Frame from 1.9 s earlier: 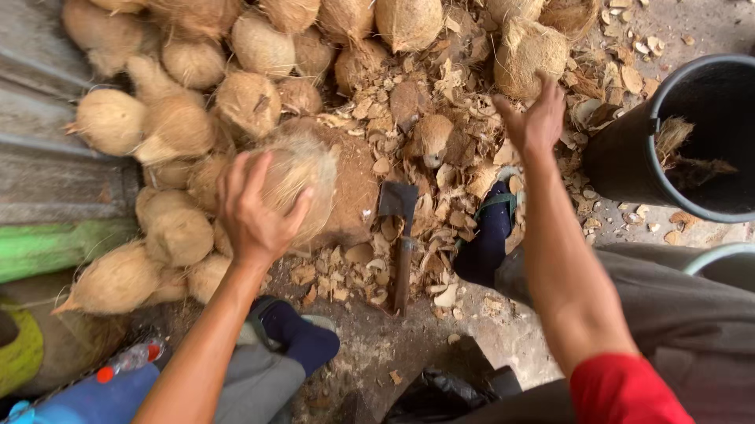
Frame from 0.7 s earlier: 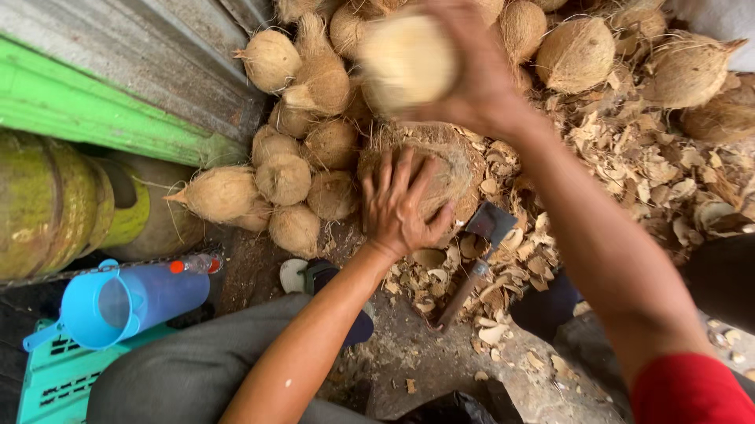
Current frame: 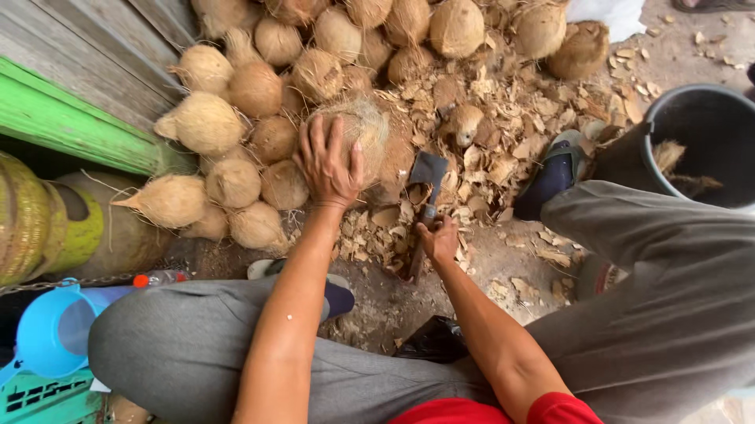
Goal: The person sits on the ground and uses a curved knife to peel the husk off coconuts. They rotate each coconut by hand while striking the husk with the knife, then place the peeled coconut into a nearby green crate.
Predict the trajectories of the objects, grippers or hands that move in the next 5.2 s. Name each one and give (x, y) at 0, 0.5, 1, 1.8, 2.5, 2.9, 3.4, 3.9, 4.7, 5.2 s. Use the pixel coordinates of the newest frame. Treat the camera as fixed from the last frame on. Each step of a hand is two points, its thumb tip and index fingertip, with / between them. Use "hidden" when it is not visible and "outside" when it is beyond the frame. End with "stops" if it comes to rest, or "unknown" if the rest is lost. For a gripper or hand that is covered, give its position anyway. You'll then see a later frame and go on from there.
brown coconut: (350, 139) (343, 140) (345, 135) (385, 131) (370, 130) (332, 149) (336, 144) (328, 159) (340, 167) (340, 160)
wooden-handled knife: (427, 212) (429, 209) (414, 187) (486, 146) (431, 186) (409, 197) (414, 206) (401, 206) (403, 195) (413, 171)
left hand: (353, 142)/(333, 112) (345, 139)/(329, 114) (351, 131)/(318, 98) (383, 94)/(377, 81) (359, 107)/(353, 92) (331, 131)/(289, 119) (333, 126)/(300, 119) (332, 160)/(274, 125) (314, 121)/(306, 124) (322, 126)/(307, 125)
right hand: (416, 224)/(436, 215) (417, 217)/(429, 208) (406, 199)/(418, 186) (456, 159)/(459, 180) (414, 205)/(422, 218) (393, 221)/(409, 230) (407, 221)/(415, 229) (396, 227)/(404, 238) (393, 200)/(401, 210) (397, 183)/(408, 204)

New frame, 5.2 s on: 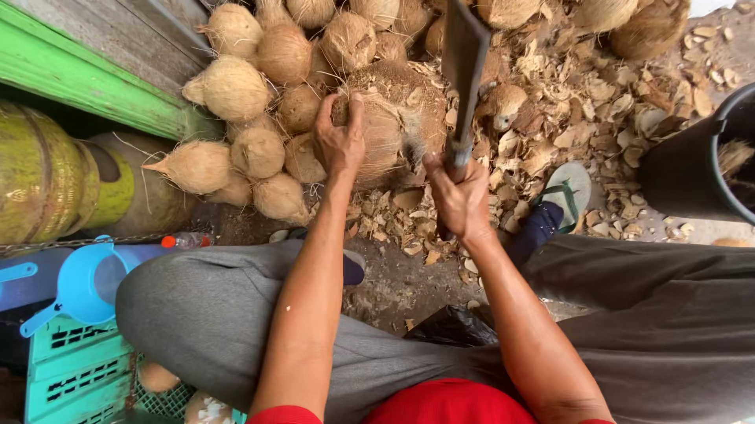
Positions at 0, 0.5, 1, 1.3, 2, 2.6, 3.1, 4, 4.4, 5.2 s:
brown coconut: (368, 139) (359, 134) (361, 140) (356, 126) (348, 134) (354, 130) (344, 100) (366, 105) (364, 105) (336, 137)
wooden-handled knife: (458, 153) (421, 170) (444, 175) (434, 162) (453, 164) (456, 151) (456, 151) (456, 151) (456, 151) (468, 167)
tuft of coconut husk fiber: hidden hidden (424, 135) (424, 135) (424, 135) (405, 140) (407, 204) (624, 175) (729, 160) (729, 160)
left hand: (355, 101)/(338, 100) (357, 100)/(340, 99) (340, 92)/(328, 102) (335, 91)/(334, 100) (323, 94)/(328, 106) (352, 107)/(314, 76) (369, 94)/(319, 58) (382, 153)/(382, 52) (394, 137)/(371, 57) (312, 112)/(300, 130)
right hand: (426, 169)/(434, 191) (415, 183)/(415, 192) (412, 187)/(415, 196) (407, 187)/(410, 199) (440, 164)/(474, 127) (416, 137)/(414, 140) (405, 204)/(414, 208) (728, 112)/(734, 86) (502, 188)/(500, 186) (458, 187)/(464, 182)

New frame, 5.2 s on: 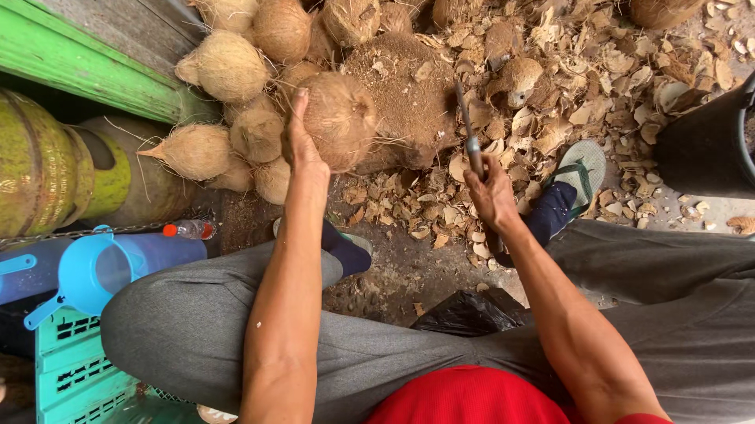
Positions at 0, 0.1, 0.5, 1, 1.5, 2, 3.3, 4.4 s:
brown coconut: (334, 120) (349, 117) (360, 135) (362, 132) (364, 132) (362, 127) (356, 127) (378, 125)
wooden-handled knife: (473, 147) (474, 135) (432, 183) (383, 184) (360, 177) (411, 123) (417, 130) hidden
left hand: (307, 94)/(296, 114) (323, 95)/(314, 109) (341, 103)/(342, 109) (342, 94)/(322, 98) (346, 99)/(330, 98) (340, 107)/(324, 107) (330, 98)/(333, 104) (352, 110)/(356, 83)
right hand: (463, 171)/(469, 165) (465, 159)/(472, 152) (431, 192)/(439, 194) (423, 186)/(432, 196) (432, 170)/(441, 184) (445, 156)/(455, 132) (461, 147)/(476, 115) (447, 201)/(451, 200)

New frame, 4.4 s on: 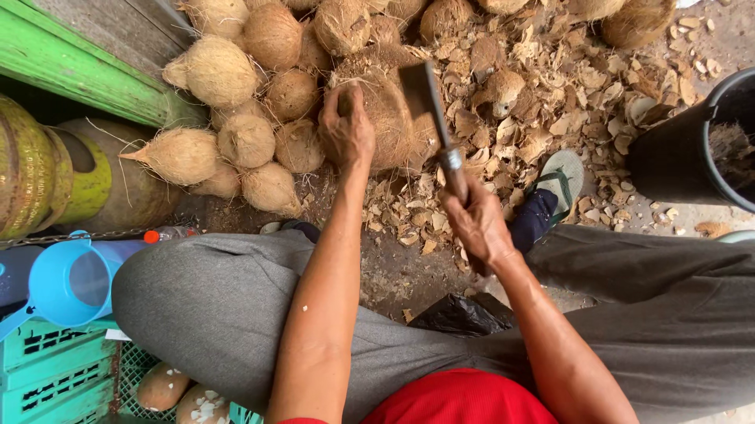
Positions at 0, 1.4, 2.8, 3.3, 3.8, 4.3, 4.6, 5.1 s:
brown coconut: (372, 122) (372, 130) (367, 126) (367, 126) (361, 122) (352, 129) (356, 134) (356, 120)
wooden-handled knife: (449, 159) (448, 161) (435, 158) (436, 163) (430, 165) (447, 141) (425, 169) (442, 155)
left hand: (346, 107)/(351, 80) (357, 94)/(335, 90) (353, 88)/(352, 88) (351, 87)/(353, 90) (346, 89)/(331, 91) (321, 91)/(315, 97) (330, 85)/(326, 79) (330, 85)/(319, 95)
right hand: (443, 197)/(447, 195) (435, 174)/(441, 178) (423, 170)/(432, 189) (424, 171)/(433, 188) (421, 197)/(436, 208) (429, 175)/(443, 194) (414, 192)/(429, 200) (417, 179)/(428, 197)

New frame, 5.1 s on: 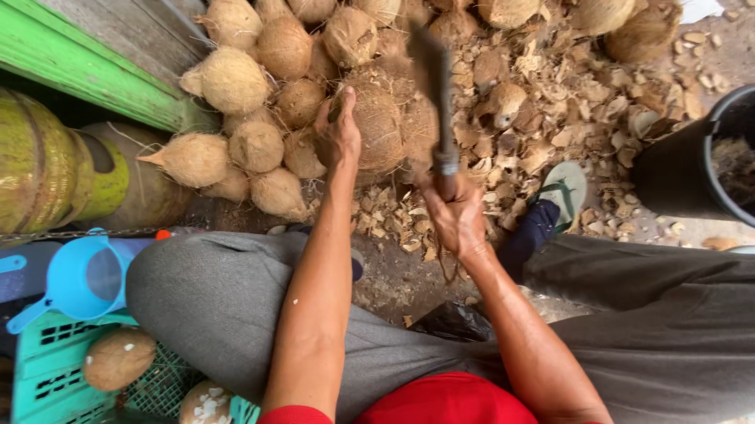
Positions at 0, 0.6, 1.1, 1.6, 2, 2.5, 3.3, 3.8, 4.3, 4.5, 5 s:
brown coconut: (365, 127) (374, 127) (364, 139) (368, 135) (365, 130) (362, 132) (361, 135) (356, 141) (361, 143) (361, 146) (364, 131)
wooden-handled knife: (446, 161) (429, 163) (427, 183) (431, 168) (442, 149) (428, 162) (432, 147) (431, 171) (432, 170) (435, 162) (430, 165)
left hand: (341, 93)/(330, 103) (350, 90)/(333, 97) (349, 87)/(329, 95) (354, 96)/(337, 99) (356, 92)/(339, 93) (353, 96)/(339, 95) (347, 101)/(334, 101) (359, 117)/(322, 110) (365, 94)/(332, 91) (345, 97)/(342, 127) (361, 85)/(345, 99)
right hand: (421, 184)/(432, 202) (416, 183)/(426, 204) (422, 197)/(425, 207) (420, 182)/(429, 205) (427, 174)/(442, 194) (420, 194)/(434, 206) (416, 168)/(430, 187) (419, 203)/(430, 212) (420, 200)/(432, 214) (422, 194)/(427, 200) (407, 198)/(426, 214)

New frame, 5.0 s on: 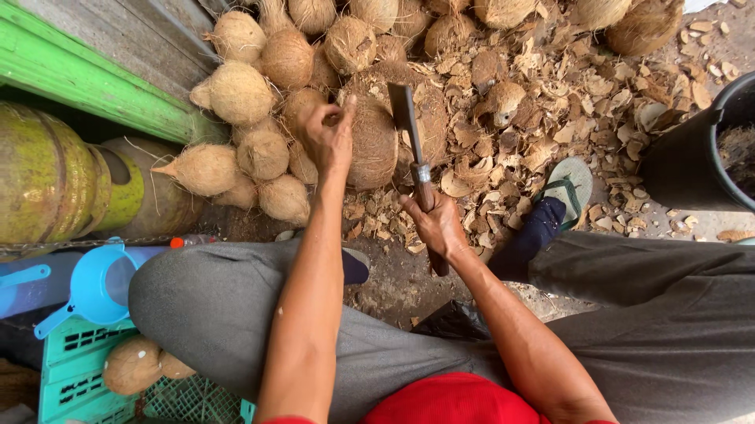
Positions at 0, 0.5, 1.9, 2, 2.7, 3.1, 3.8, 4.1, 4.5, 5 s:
brown coconut: (357, 143) (356, 139) (354, 140) (353, 149) (360, 145) (360, 136) (363, 135) (364, 143) (361, 158) (356, 154)
wooden-handled knife: (421, 173) (443, 165) (428, 148) (427, 155) (430, 171) (429, 160) (446, 154) (429, 161) (425, 185) (427, 173)
left hand: (353, 99)/(339, 113) (344, 99)/(344, 115) (341, 105)/(339, 115) (341, 108)/(339, 130) (354, 99)/(348, 111) (349, 91)/(347, 107) (353, 95)/(345, 108) (356, 109)/(361, 98) (343, 119)/(336, 122) (347, 118)/(339, 124)
right hand: (400, 206)/(419, 221) (417, 188)/(418, 197) (415, 183)/(421, 195) (417, 187)/(423, 197) (417, 200)/(430, 212) (419, 191)/(427, 201) (420, 175)/(429, 190) (417, 183)/(428, 201) (415, 212)/(415, 222) (416, 201)/(428, 211)

